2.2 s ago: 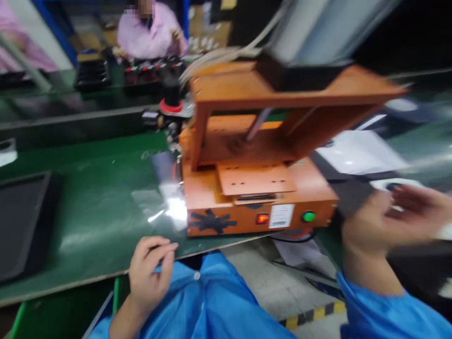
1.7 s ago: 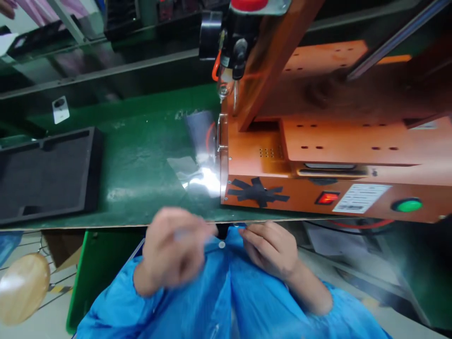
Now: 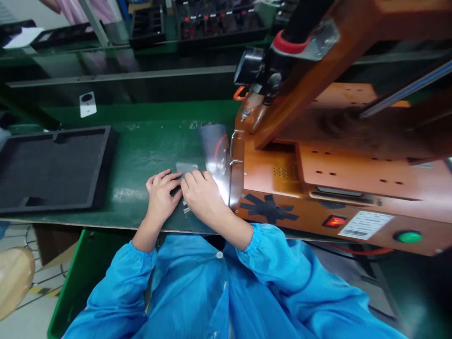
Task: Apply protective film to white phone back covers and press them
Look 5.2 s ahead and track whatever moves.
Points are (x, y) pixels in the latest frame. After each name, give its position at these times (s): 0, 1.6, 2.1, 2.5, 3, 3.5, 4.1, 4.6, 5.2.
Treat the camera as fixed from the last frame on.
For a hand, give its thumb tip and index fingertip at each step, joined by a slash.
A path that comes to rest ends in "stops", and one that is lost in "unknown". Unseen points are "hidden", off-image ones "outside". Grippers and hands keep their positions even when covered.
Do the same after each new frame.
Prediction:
white phone back cover with round black camera ring: (88, 104) (88, 104) (88, 104) (88, 104) (184, 210) (191, 212) stops

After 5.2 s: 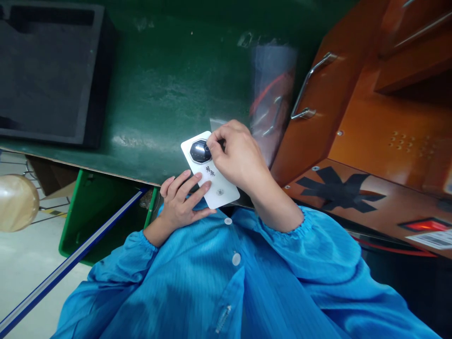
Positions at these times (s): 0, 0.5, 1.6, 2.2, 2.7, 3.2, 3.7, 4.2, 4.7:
white phone back cover with round black camera ring: (210, 170) (210, 171) (210, 171) (215, 175) outside hidden outside outside outside
white phone back cover with round black camera ring: outside outside outside outside outside outside (302, 234) (319, 233) (326, 226)
left hand: (215, 211)/(210, 183) (215, 211)/(210, 184) (214, 211)/(208, 184) (202, 218)/(204, 184) outside/(430, 116) outside/(440, 140) (304, 247)/(299, 256) (311, 247)/(306, 252) (314, 241)/(299, 237)
right hand: (214, 143)/(210, 148) (212, 139)/(211, 148) (218, 139)/(214, 140) (226, 215)/(213, 198) outside outside outside outside outside

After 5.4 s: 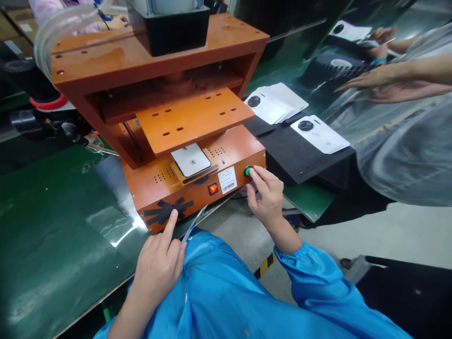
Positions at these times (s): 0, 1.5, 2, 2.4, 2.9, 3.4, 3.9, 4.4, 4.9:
white phone back cover with round black camera ring: (194, 224) hidden (261, 115) hidden hidden hidden hidden hidden hidden

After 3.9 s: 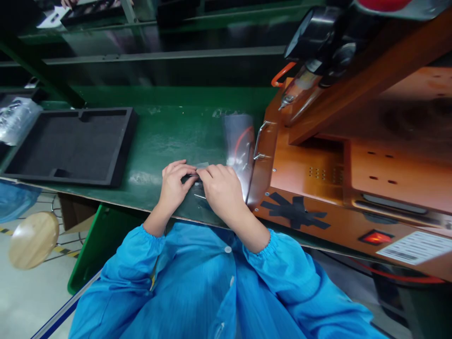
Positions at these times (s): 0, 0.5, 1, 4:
left hand: (194, 176)/(196, 175) (196, 177)/(199, 175) (194, 176)/(198, 174) (196, 170)/(197, 155)
right hand: (202, 176)/(199, 175) (202, 175)/(201, 176) (201, 174)/(199, 174) (225, 227)/(215, 231)

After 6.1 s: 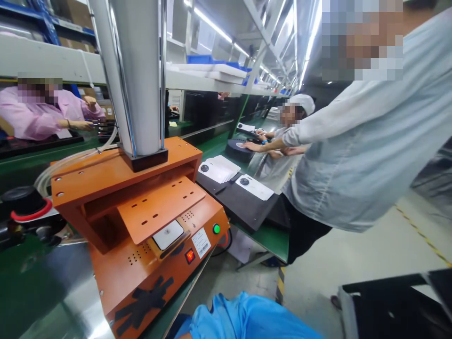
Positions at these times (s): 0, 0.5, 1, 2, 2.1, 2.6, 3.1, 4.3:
small round bluish protective film: hidden hidden hidden outside outside (142, 330) outside (208, 274)

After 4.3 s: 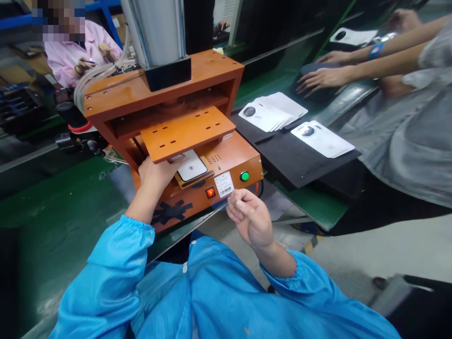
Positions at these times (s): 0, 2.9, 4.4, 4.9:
left hand: (183, 159)/(170, 165) (137, 265)/(155, 261) outside outside
right hand: (236, 201)/(236, 205) (269, 183)/(276, 190) unknown

